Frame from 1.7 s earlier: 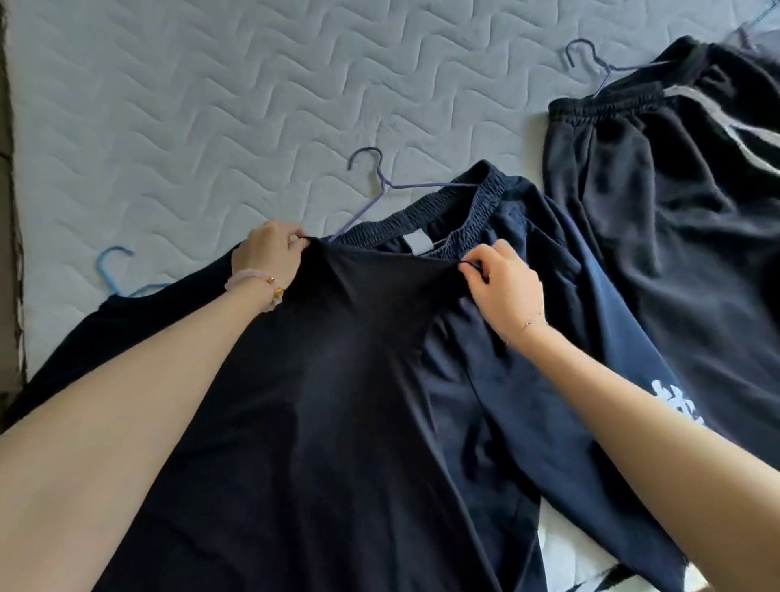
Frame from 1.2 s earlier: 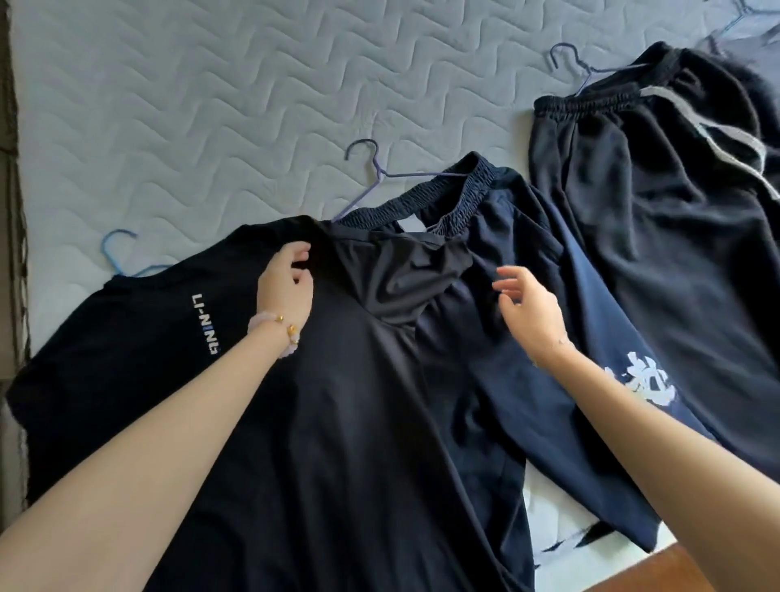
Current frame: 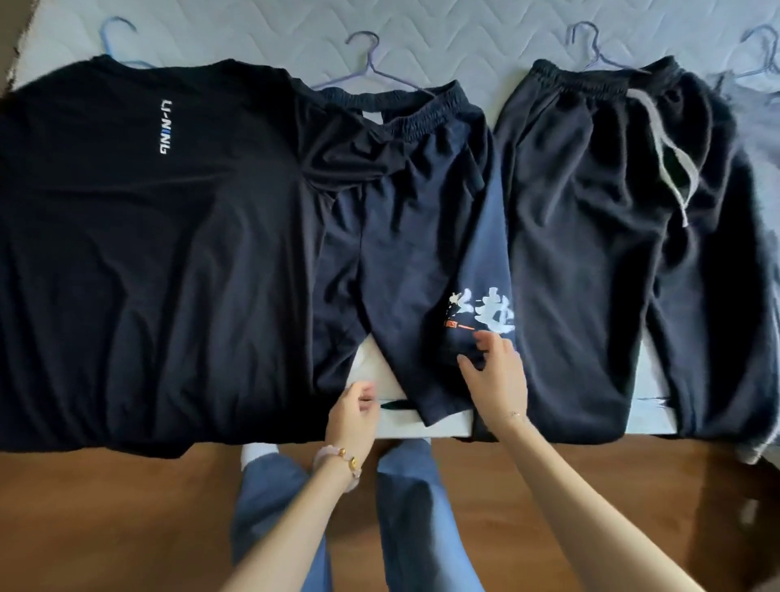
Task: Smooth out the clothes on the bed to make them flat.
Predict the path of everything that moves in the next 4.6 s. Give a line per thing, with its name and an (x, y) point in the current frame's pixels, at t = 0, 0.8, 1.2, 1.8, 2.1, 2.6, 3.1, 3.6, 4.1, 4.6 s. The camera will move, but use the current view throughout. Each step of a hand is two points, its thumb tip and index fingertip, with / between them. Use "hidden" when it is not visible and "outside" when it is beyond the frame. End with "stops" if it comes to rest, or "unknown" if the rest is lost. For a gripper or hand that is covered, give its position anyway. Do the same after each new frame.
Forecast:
navy shorts with white print: (414, 250) (413, 248) (434, 253) (441, 254) (433, 250) (415, 251) stops
black sweatpants with white drawstring: (628, 244) (628, 244) (628, 244) (628, 244) (628, 244) (628, 244) (628, 244) (607, 244) (585, 245) (604, 250)
left hand: (375, 399)/(377, 387) (428, 396)/(425, 394) (458, 405)/(444, 409) (460, 386)/(455, 390) (423, 400)/(420, 399) (382, 397)/(390, 403) (557, 402)/(576, 402) (699, 396)/(664, 392) (634, 383)/(600, 384) (632, 384)/(598, 387)
right hand: (460, 358)/(473, 339) (497, 331)/(503, 328) (569, 350)/(563, 354) (595, 343)/(604, 339) (568, 354)/(593, 339) (569, 426)/(555, 415) (757, 430)/(742, 416) outside/(762, 393) (749, 396)/(733, 362) (768, 382)/(758, 377)

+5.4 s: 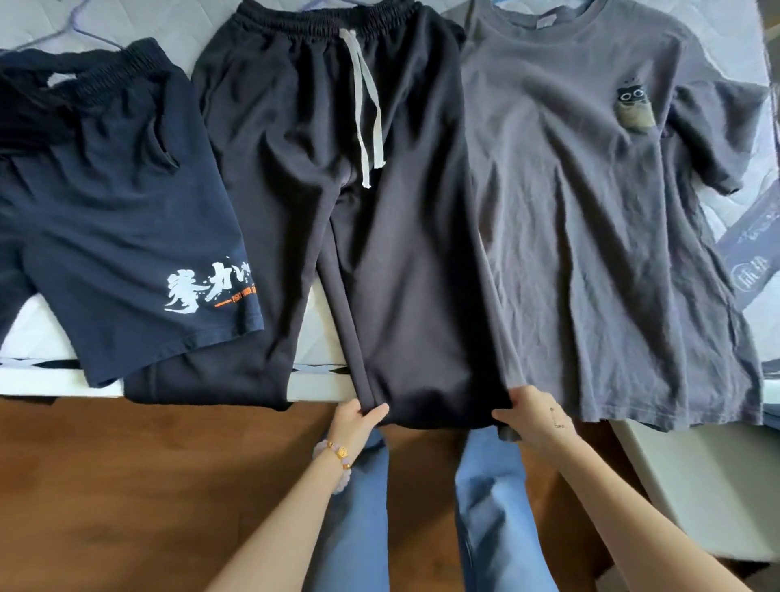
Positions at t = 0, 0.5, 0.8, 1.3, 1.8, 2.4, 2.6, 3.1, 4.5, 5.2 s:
black sweatpants with white drawstring: (341, 207) (279, 208) stops
gray cat-print T-shirt on blue hanger: (597, 214) (597, 214) (597, 214) (611, 217) (639, 241) (609, 221) (612, 217) (629, 245) (625, 203) (626, 203)
left hand: (385, 406)/(384, 413) (413, 440)/(392, 416) (538, 388)/(528, 411) (573, 387)/(579, 402) (553, 425)/(570, 379) (463, 402)/(462, 402) (480, 384)/(477, 391) (482, 393)/(488, 411) (730, 78)/(740, 49) (733, 57)/(734, 56)
right hand: (497, 414)/(506, 418) (588, 444)/(573, 442) (734, 370)/(730, 355) (769, 334)/(763, 337) outside outside (777, 379)/outside outside outside outside

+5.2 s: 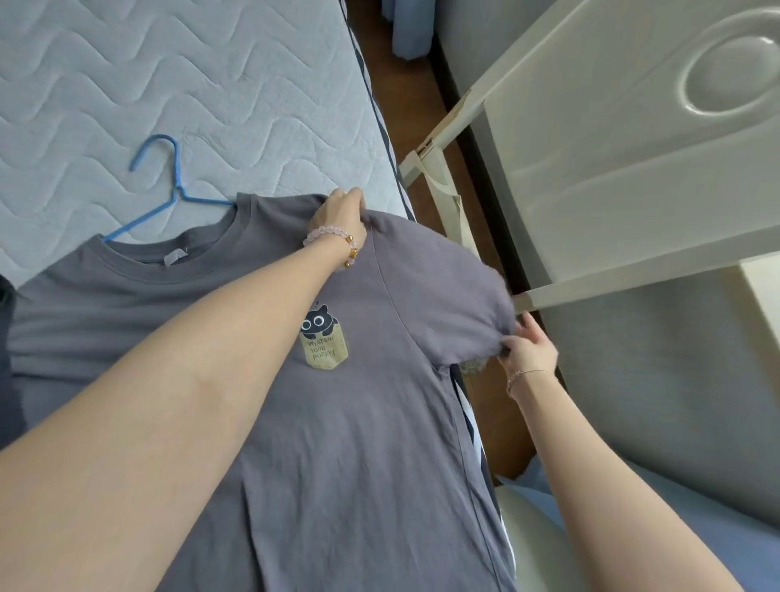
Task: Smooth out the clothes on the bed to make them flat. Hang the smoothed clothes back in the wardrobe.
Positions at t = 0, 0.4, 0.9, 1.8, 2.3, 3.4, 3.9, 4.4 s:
gray cat-print T-shirt on blue hanger: (292, 409) (281, 457) (281, 457) (281, 457) (313, 388) (133, 505) outside hidden
left hand: (355, 217)/(360, 211) (273, 398)/(274, 365) outside outside (73, 449)/(85, 425) outside unknown
right hand: (500, 343)/(519, 315) (514, 478)/(511, 458) outside (283, 378)/(269, 371) (311, 220)/(314, 203) unknown

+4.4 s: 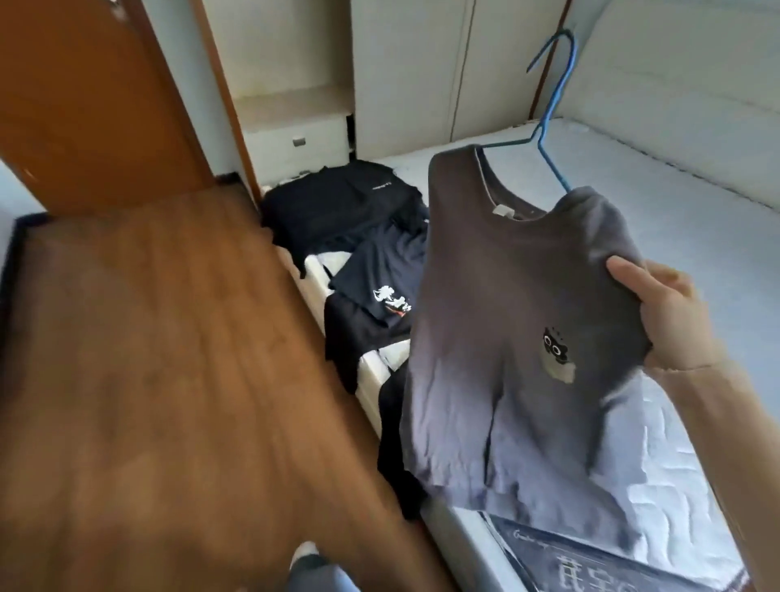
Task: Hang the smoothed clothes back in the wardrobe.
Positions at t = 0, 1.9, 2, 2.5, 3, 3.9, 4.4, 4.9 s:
black Li-Ning T-shirt on blue hanger: (335, 205) (335, 205) (335, 205) (335, 205) (335, 205) (336, 188) (342, 140) (266, 46)
gray cat-print T-shirt on blue hanger: hidden hidden hidden (349, 177) (370, 237) (368, 232) (364, 186) (328, 129)

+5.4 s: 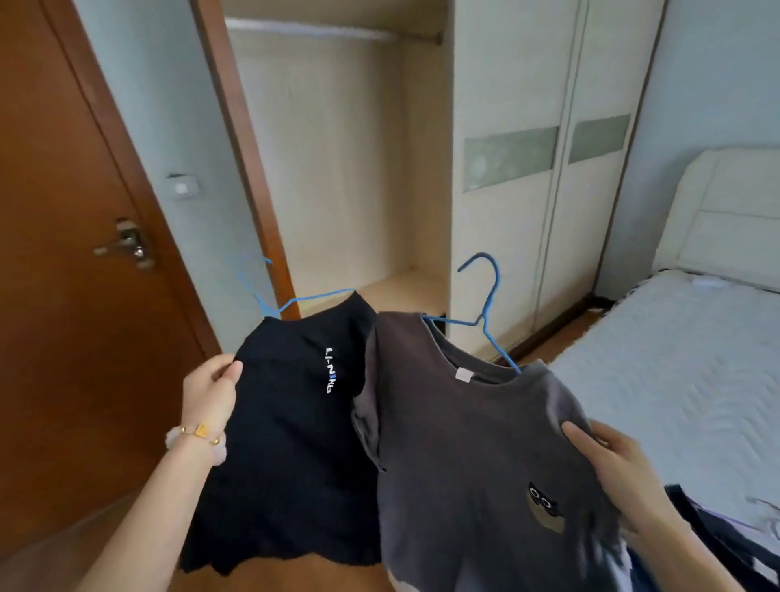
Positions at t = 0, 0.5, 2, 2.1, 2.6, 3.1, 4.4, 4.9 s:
black Li-Ning T-shirt on blue hanger: (292, 446) (159, 564) (328, 244) (333, 235) (331, 210) (300, 169) (272, 173) (280, 176)
gray cat-print T-shirt on blue hanger: (487, 470) (284, 462) (386, 212) (388, 208) (363, 170) (373, 104) (389, 89) (389, 89)
left hand: (242, 359)/(249, 346) (97, 437)/(117, 422) (314, 184)/(319, 179) (318, 181)/(323, 176) (315, 170)/(317, 163) (301, 111)/(302, 107) (278, 69)/(285, 72) (270, 72)/(276, 74)
right hand: (562, 428)/(553, 437) (368, 389)/(358, 391) (416, 199)/(412, 201) (415, 195)/(416, 197) (393, 167)/(387, 168) (372, 84)/(370, 92) (318, 147)/(307, 155) (335, 149)/(341, 155)

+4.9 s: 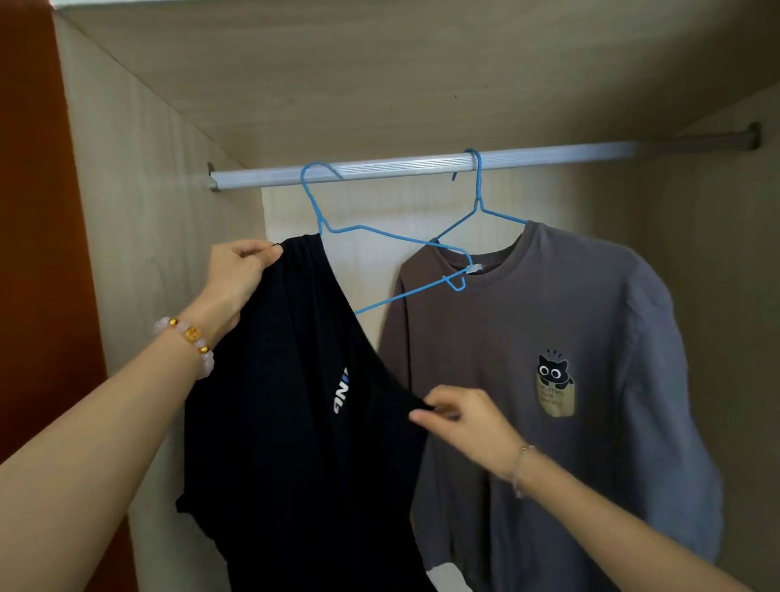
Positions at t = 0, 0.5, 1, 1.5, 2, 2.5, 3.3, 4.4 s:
black Li-Ning T-shirt on blue hanger: (305, 433) (383, 427) (402, 416) (406, 425) (409, 453) (421, 460) (450, 437) (315, 411)
left hand: (282, 246)/(285, 249) (307, 289)/(318, 287) (322, 282)/(330, 279) (324, 289)/(334, 289) (329, 316)/(339, 316) (350, 298)/(360, 300) (316, 301)/(328, 313) (217, 279)/(214, 296)
right hand: (412, 409)/(429, 422) (543, 344)/(547, 348) (559, 339)/(558, 344) (568, 334)/(567, 342) (574, 332)/(575, 337) (508, 300)/(507, 318) (502, 264)/(504, 293) (508, 265)/(491, 260)

